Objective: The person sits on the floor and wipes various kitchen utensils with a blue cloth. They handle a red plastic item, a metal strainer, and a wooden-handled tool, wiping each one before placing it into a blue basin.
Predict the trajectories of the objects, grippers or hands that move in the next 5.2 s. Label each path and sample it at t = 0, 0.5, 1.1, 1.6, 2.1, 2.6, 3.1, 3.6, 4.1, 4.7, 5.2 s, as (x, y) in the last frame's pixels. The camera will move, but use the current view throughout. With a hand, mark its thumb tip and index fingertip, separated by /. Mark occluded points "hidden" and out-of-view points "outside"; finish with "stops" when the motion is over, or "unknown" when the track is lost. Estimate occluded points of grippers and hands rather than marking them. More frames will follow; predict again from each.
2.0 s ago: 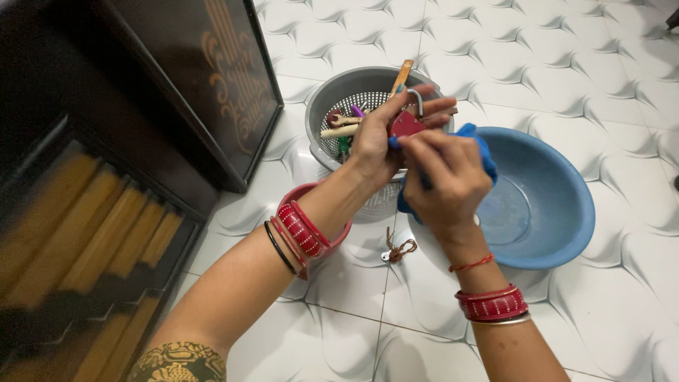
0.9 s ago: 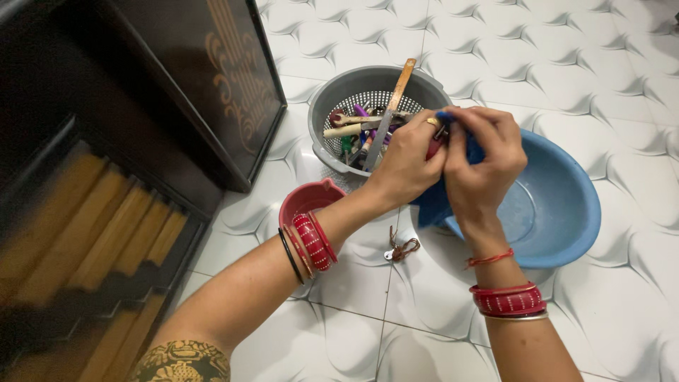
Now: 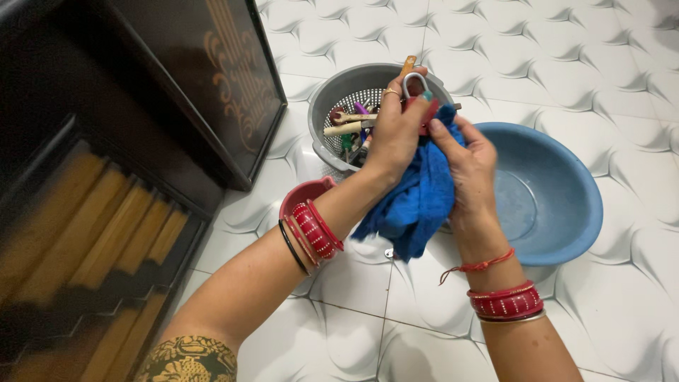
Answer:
red padlock: (420, 108) (427, 124) (444, 113) (434, 108) (447, 112) (421, 125) (437, 111) (441, 106) (420, 121) (426, 128) (428, 128)
blue cloth: (418, 193) (437, 173) (431, 178) (431, 178) (438, 180) (432, 176) (434, 179) (433, 166) (424, 178) (431, 177) (438, 175)
left hand: (426, 95)/(424, 70) (428, 109)/(417, 97) (423, 104)/(413, 94) (435, 108)/(421, 94) (425, 100)/(430, 87) (407, 98)/(440, 94) (429, 112)/(456, 107) (427, 101)/(462, 100) (416, 104)/(445, 97) (417, 101)/(445, 96) (425, 97)/(448, 97)
right hand: (436, 122)/(434, 111) (442, 133)/(443, 110) (468, 117)/(466, 102) (449, 127)/(452, 114) (473, 113)/(476, 106) (450, 135)/(451, 120) (445, 123)/(448, 110) (437, 127)/(442, 118) (435, 128)/(438, 116) (453, 121)/(457, 110) (458, 117)/(461, 106)

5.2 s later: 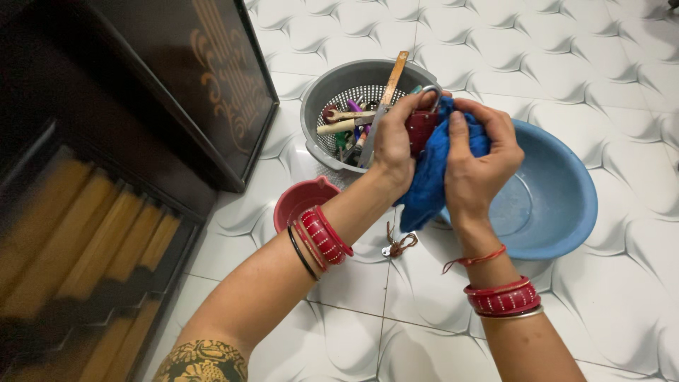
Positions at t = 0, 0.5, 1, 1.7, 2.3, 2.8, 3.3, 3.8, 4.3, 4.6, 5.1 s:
red padlock: (421, 125) (431, 120) (433, 96) (430, 113) (428, 126) (429, 120) (429, 114) (398, 130) (406, 137) (399, 133) (427, 145)
blue cloth: (432, 173) (431, 174) (433, 158) (425, 159) (424, 191) (436, 173) (429, 166) (408, 181) (421, 177) (416, 188) (437, 202)
left hand: (418, 94)/(441, 94) (430, 99)/(452, 91) (413, 83)/(444, 85) (413, 95)/(427, 91) (416, 110)/(422, 89) (440, 103)/(440, 106) (419, 95)/(426, 93) (404, 100)/(422, 97) (409, 99)/(443, 95) (396, 108)/(411, 109) (421, 127)/(418, 116)
right hand: (451, 114)/(455, 103) (450, 110)/(454, 99) (427, 127)/(427, 114) (440, 120)/(440, 104) (461, 107)/(440, 107) (455, 104)/(461, 94) (452, 106)/(455, 97) (415, 127)/(417, 113) (421, 126)/(430, 119) (407, 147)/(417, 128) (443, 140)/(439, 139)

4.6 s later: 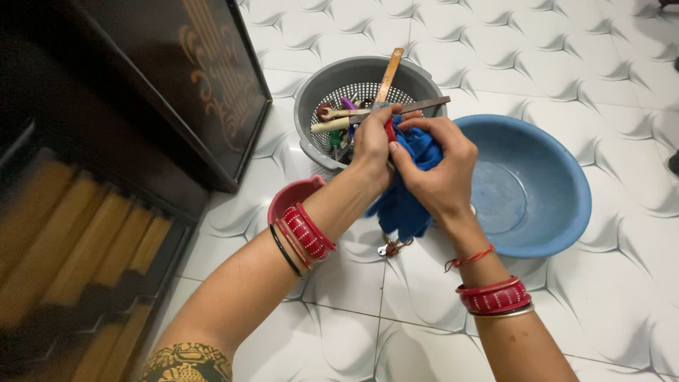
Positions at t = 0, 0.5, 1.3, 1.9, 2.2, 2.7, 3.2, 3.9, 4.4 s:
red padlock: (390, 131) (419, 142) (489, 148) (453, 184) (450, 197) stops
blue cloth: (407, 186) (430, 199) (494, 210) (467, 224) (472, 222) (466, 186) (439, 163) (429, 160) (419, 171)
keys on a brown string: (393, 247) (393, 247) (393, 247) (404, 216) (404, 223) (395, 234) (423, 120) (434, 87) (422, 101)
left hand: (387, 105)/(402, 106) (412, 124)/(409, 114) (420, 166)/(414, 156) (405, 224)/(406, 216) (391, 238)/(389, 221) (395, 234)/(391, 216) (415, 117)/(423, 109) (423, 80)/(427, 85) (418, 109)/(416, 92)
right hand: (398, 145)/(407, 125) (434, 137)/(431, 136) (504, 148)/(496, 157) (458, 184)/(470, 190) (462, 180)/(485, 187) (462, 135)/(486, 143) (452, 105)/(447, 96) (488, 93)/(455, 91) (441, 119)/(440, 99)

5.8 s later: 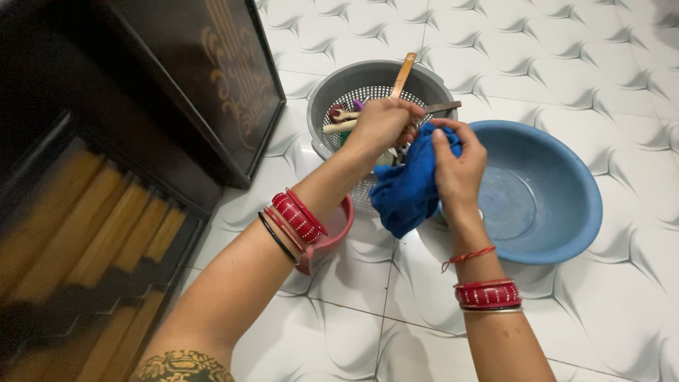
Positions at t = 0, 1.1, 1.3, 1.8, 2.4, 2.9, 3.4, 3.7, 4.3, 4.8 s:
blue cloth: (410, 186) (376, 233) (375, 228) (361, 200) (386, 171) (401, 179) (428, 167) (440, 160) (428, 167) (436, 167)
keys on a brown string: (404, 143) hidden hidden hidden (392, 124) (411, 119) (429, 114) (440, 111) (437, 111) (435, 111)
left hand: (411, 118)/(421, 116) (331, 201)/(328, 183) (325, 193)/(321, 187) (362, 152)/(365, 151) (388, 125)/(390, 124) (396, 136)/(402, 129) (426, 134)/(426, 123) (429, 124)/(427, 111) (429, 127)/(429, 120) (425, 116)/(429, 110)
right hand: (435, 131)/(432, 124) (352, 190)/(352, 177) (352, 183)/(353, 171) (366, 164)/(365, 135) (413, 126)/(410, 114) (422, 128)/(419, 118) (443, 116)/(450, 102) (478, 111)/(469, 107) (458, 108)/(451, 111) (461, 105)/(462, 102)

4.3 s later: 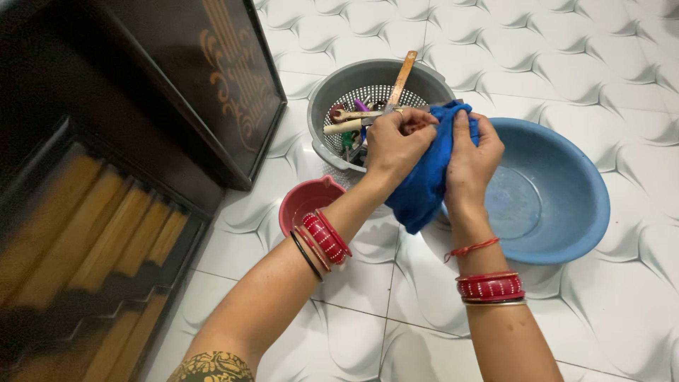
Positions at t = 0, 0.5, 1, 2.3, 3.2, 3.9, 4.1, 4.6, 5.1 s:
blue cloth: (430, 172) (437, 172) (430, 174) (423, 182) (434, 184) (454, 180) (440, 183) (439, 177) (456, 175)
keys on a brown string: (438, 115) (436, 114) hidden (426, 100) (449, 103) (465, 106) (469, 110) (464, 113) (463, 131)
left hand: (430, 131)/(430, 124) (426, 120)/(429, 114) (432, 113)/(444, 114) (422, 101)/(423, 97) (441, 109)/(449, 101) (454, 125)/(462, 102) (456, 112)/(465, 101) (451, 114)/(460, 106) (451, 130)/(455, 124)
right hand: (459, 111)/(452, 114) (462, 109)/(463, 106) (451, 115)/(453, 106) (444, 118)/(439, 113) (452, 112)/(456, 102) (471, 117)/(472, 110) (471, 116)/(470, 113) (471, 114)/(474, 103) (502, 105)/(499, 104)

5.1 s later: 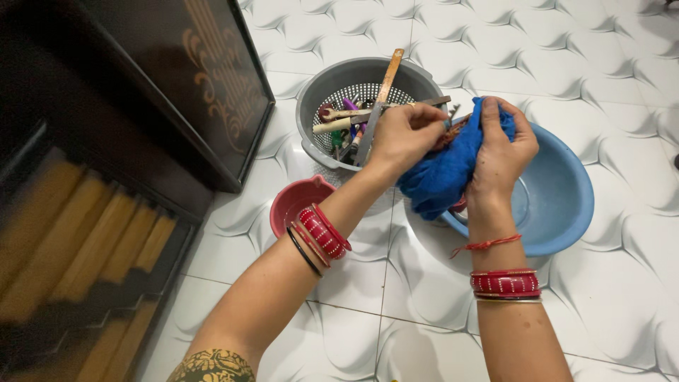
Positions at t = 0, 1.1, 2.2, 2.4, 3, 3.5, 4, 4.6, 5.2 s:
blue cloth: (446, 170) (440, 170) (472, 213) (471, 211) (452, 184) (430, 194) (428, 198) (420, 210) (404, 207)
keys on a brown string: (452, 125) (453, 112) hidden hidden hidden hidden hidden (481, 202) (481, 202)
orange and grey saw blade: (379, 104) (379, 104) (379, 104) (379, 104) (379, 104) (384, 84) (383, 82) (384, 104) (420, 107)
left hand: (440, 125)/(444, 118) (442, 114)/(441, 103) (383, 134)/(385, 128) (380, 134)/(381, 128) (365, 131)/(361, 128) (371, 144)/(361, 138) (363, 140)/(364, 128) (363, 146)/(363, 137) (390, 173)/(395, 158)
right hand: (490, 98)/(487, 97) (473, 104)/(471, 99) (490, 174)/(497, 171) (486, 171)/(493, 168) (457, 136)/(467, 131) (425, 147)/(431, 142) (420, 153)/(426, 148) (413, 161)/(417, 156) (409, 159)/(412, 152)

